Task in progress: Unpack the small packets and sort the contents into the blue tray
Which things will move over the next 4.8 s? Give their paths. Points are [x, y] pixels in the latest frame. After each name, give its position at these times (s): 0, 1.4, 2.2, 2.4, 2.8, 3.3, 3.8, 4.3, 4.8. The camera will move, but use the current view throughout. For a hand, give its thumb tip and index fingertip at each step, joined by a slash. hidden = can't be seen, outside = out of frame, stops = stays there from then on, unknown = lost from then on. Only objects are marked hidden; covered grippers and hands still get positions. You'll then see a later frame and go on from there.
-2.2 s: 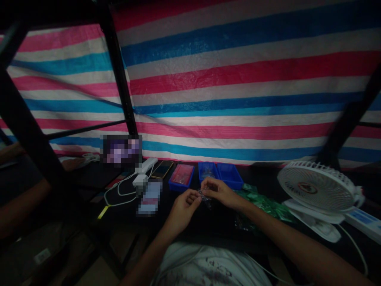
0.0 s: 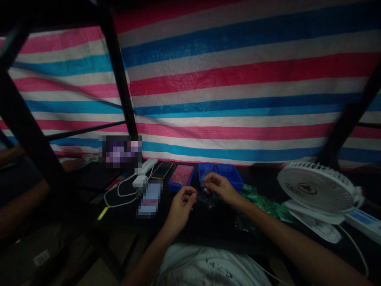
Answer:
small clear plastic packet: [204, 186] [206, 179] [209, 175] [211, 173] [207, 174] [207, 174] [207, 174] hidden hidden
right hand: [205, 184]/[206, 183] [211, 175]/[206, 175] [213, 172]/[213, 172] [215, 171]/[216, 170] [210, 178]/[208, 169] [200, 202]/[196, 197] [202, 189]/[201, 192] [205, 184]/[204, 183] [204, 185]/[204, 185]

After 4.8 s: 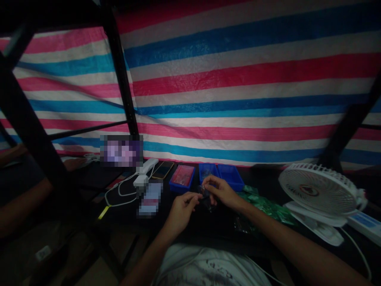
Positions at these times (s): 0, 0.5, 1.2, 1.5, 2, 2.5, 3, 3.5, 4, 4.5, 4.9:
left hand: [199, 196]/[204, 196] [197, 194]/[202, 194] [196, 193]/[196, 184] [198, 195]/[199, 191] [200, 197]/[199, 199] stops
right hand: [204, 185]/[204, 185] [203, 188]/[203, 185] [204, 189]/[204, 188] [204, 187]/[204, 186] [203, 192]/[204, 191] [202, 195]/[205, 192] stops

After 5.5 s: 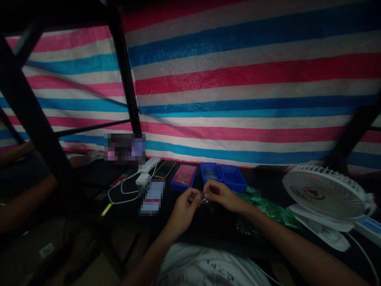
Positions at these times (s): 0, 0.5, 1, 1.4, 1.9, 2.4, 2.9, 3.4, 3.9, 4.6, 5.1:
small clear plastic packet: [205, 199] [205, 199] [205, 198] [205, 197] [202, 194] [202, 194] [203, 195] [203, 195] [203, 193] [202, 193] [211, 175]
left hand: [201, 196]/[202, 198] [201, 196]/[201, 199] [203, 197]/[203, 201] [202, 197]/[202, 202] [199, 193]/[199, 198] [202, 197]/[202, 200] [200, 193]/[198, 196] [199, 192]/[199, 194] [199, 193]/[200, 195] [196, 192]/[194, 188] [196, 192]/[193, 188]
right hand: [204, 196]/[206, 195] [204, 195]/[207, 196] [205, 192]/[208, 194] [205, 191]/[208, 193] [204, 197]/[207, 196] [204, 196]/[206, 193] [205, 191]/[207, 198] [205, 193]/[205, 192] [205, 189]/[207, 195] [205, 190]/[203, 191] [218, 171]/[214, 172]

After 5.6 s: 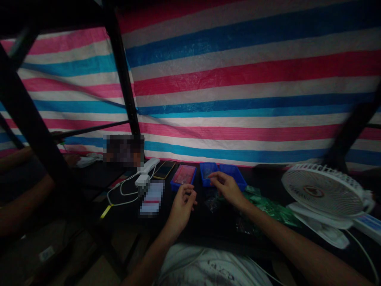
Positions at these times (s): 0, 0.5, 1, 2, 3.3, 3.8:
left hand: [195, 192]/[193, 188] [196, 192]/[194, 189] [196, 192]/[193, 189] [201, 198]/[200, 196] [202, 197]/[201, 200] [202, 197]/[201, 199]
right hand: [210, 178]/[208, 178] [207, 198]/[202, 195] [208, 189]/[201, 190] [203, 197]/[200, 185] [206, 198]/[209, 195] [204, 199]/[205, 198]

